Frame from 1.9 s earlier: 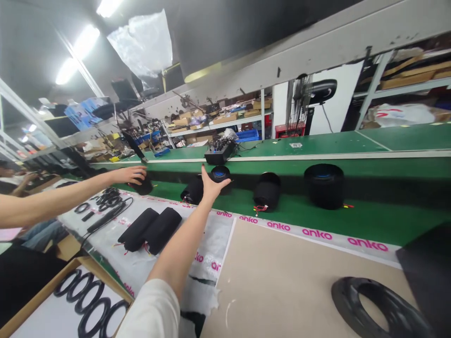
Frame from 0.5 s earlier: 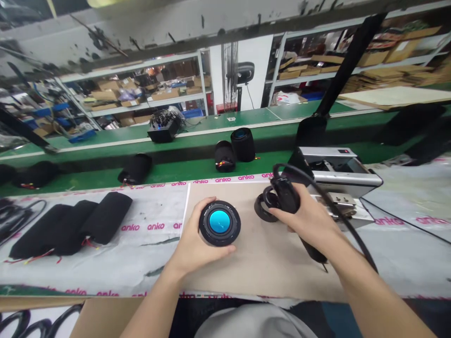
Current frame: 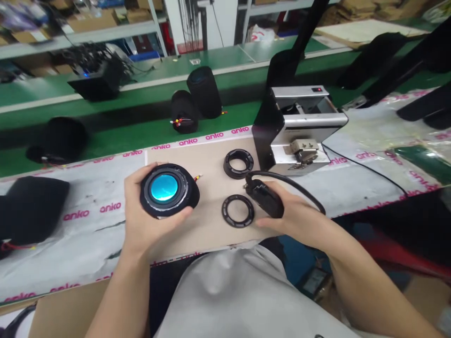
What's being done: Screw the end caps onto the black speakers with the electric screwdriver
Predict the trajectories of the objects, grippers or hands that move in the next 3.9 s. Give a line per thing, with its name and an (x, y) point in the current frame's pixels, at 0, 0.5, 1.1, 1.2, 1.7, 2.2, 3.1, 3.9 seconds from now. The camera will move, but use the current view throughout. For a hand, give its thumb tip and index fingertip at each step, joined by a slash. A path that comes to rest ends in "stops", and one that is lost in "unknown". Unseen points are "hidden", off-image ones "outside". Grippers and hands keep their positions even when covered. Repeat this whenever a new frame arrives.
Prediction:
black electric screwdriver: (268, 199) (240, 206) (242, 212) (257, 205) (225, 178) (236, 168) outside outside
black cylindrical speaker: (169, 192) (170, 192) (174, 190) (185, 193) (206, 192) (208, 190) (220, 199) (261, 190)
black ring end cap: (237, 210) (236, 209) (235, 210) (242, 206) (198, 192) (202, 190) (229, 195) (283, 183)
left hand: (192, 205)/(155, 167) (194, 207)/(154, 166) (201, 203)/(160, 166) (208, 206)/(168, 167) (227, 216)/(188, 164) (229, 214)/(192, 164) (248, 215)/(219, 165) (300, 218)/(276, 154)
right hand: (256, 219)/(250, 183) (236, 224)/(240, 200) (239, 224)/(240, 204) (246, 217)/(249, 193) (222, 205)/(196, 160) (216, 205)/(213, 163) unknown

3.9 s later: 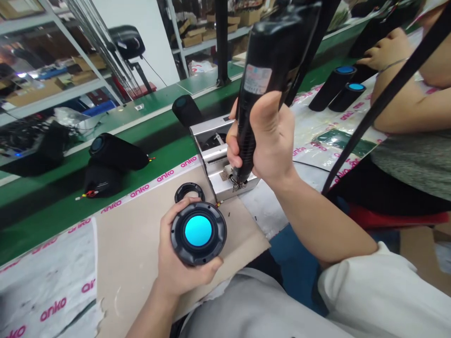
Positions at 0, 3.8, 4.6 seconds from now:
black cylindrical speaker: (198, 234) (198, 213) (204, 218)
black ring end cap: (198, 232) (192, 221) (197, 225)
left hand: (230, 259)/(189, 201) (214, 243)/(183, 193) (221, 252)/(186, 195)

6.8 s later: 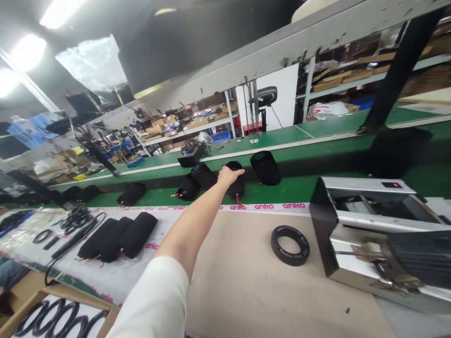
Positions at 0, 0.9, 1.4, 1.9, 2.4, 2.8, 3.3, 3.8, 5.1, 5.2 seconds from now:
black electric screwdriver: hidden outside (328, 232) (283, 231) (299, 250) (248, 249) (269, 246) (282, 260) hidden hidden
black cylindrical speaker: (204, 176) (203, 181) (232, 253) (233, 253) (234, 256) (239, 262) (241, 266) (249, 273) (256, 280) (278, 283)
black ring end cap: (290, 243) (290, 243) (290, 243) (278, 244) (260, 245) (234, 259) (241, 263) (250, 270) (256, 278) (275, 280)
left hand: (242, 166)/(236, 165) (210, 184)/(188, 170) (250, 275)/(219, 229) (249, 281)/(225, 226) (259, 290)/(228, 229) (254, 304)/(246, 238) (251, 311)/(248, 239) (251, 331)/(255, 241) (276, 313)/(252, 246) (296, 316)/(273, 248)

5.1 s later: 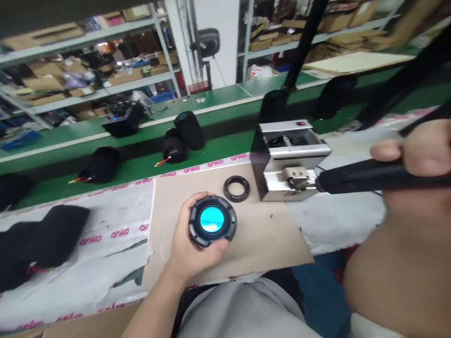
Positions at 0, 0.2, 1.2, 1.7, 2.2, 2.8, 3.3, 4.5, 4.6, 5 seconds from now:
black electric screwdriver: hidden hidden hidden (349, 63) (365, 63) hidden outside hidden hidden hidden
black cylindrical speaker: (212, 223) (218, 218) (240, 214) (246, 215) (245, 215) (244, 215) (239, 215) (243, 210) stops
black ring end cap: (212, 221) (229, 215) (259, 211) stops
left hand: (231, 239)/(206, 196) (245, 234)/(225, 191) (274, 234)/(253, 185) (275, 236)/(254, 186) (274, 237)/(254, 186) (277, 241)/(252, 189) (274, 237)/(252, 187) (272, 235)/(250, 185) stops

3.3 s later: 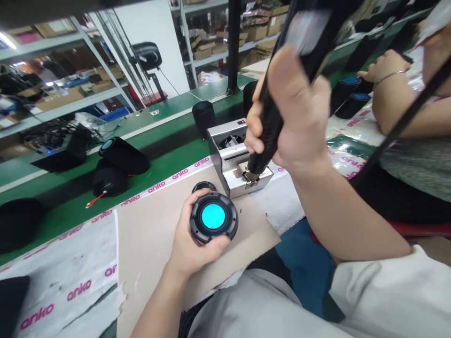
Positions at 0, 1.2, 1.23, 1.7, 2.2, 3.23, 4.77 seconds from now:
black electric screwdriver: (289, 80) hidden hidden hidden (313, 74) hidden hidden
black cylindrical speaker: (214, 219) (216, 212) (216, 212) (217, 212) (213, 216) (222, 209) (148, 158)
left hand: (232, 236)/(207, 192) (230, 234)/(206, 190) (230, 235)/(206, 190) (230, 233)/(209, 191) (228, 234)/(207, 192) (236, 240)/(209, 190) (140, 144)/(134, 145)

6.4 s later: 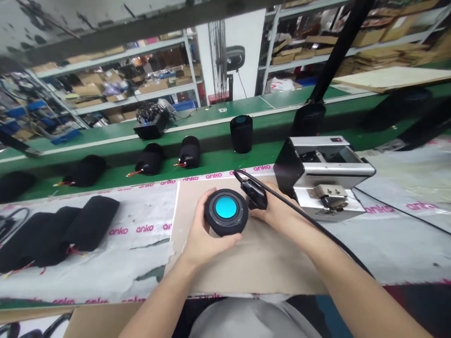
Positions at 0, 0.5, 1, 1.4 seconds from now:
black electric screwdriver: (303, 174) (267, 190) (238, 199) (258, 197)
black ring end cap: (261, 198) (259, 198) (226, 213) (228, 212)
left hand: (242, 234)/(214, 191) (235, 241)/(220, 191) (236, 247)/(224, 191) (236, 254)/(224, 187)

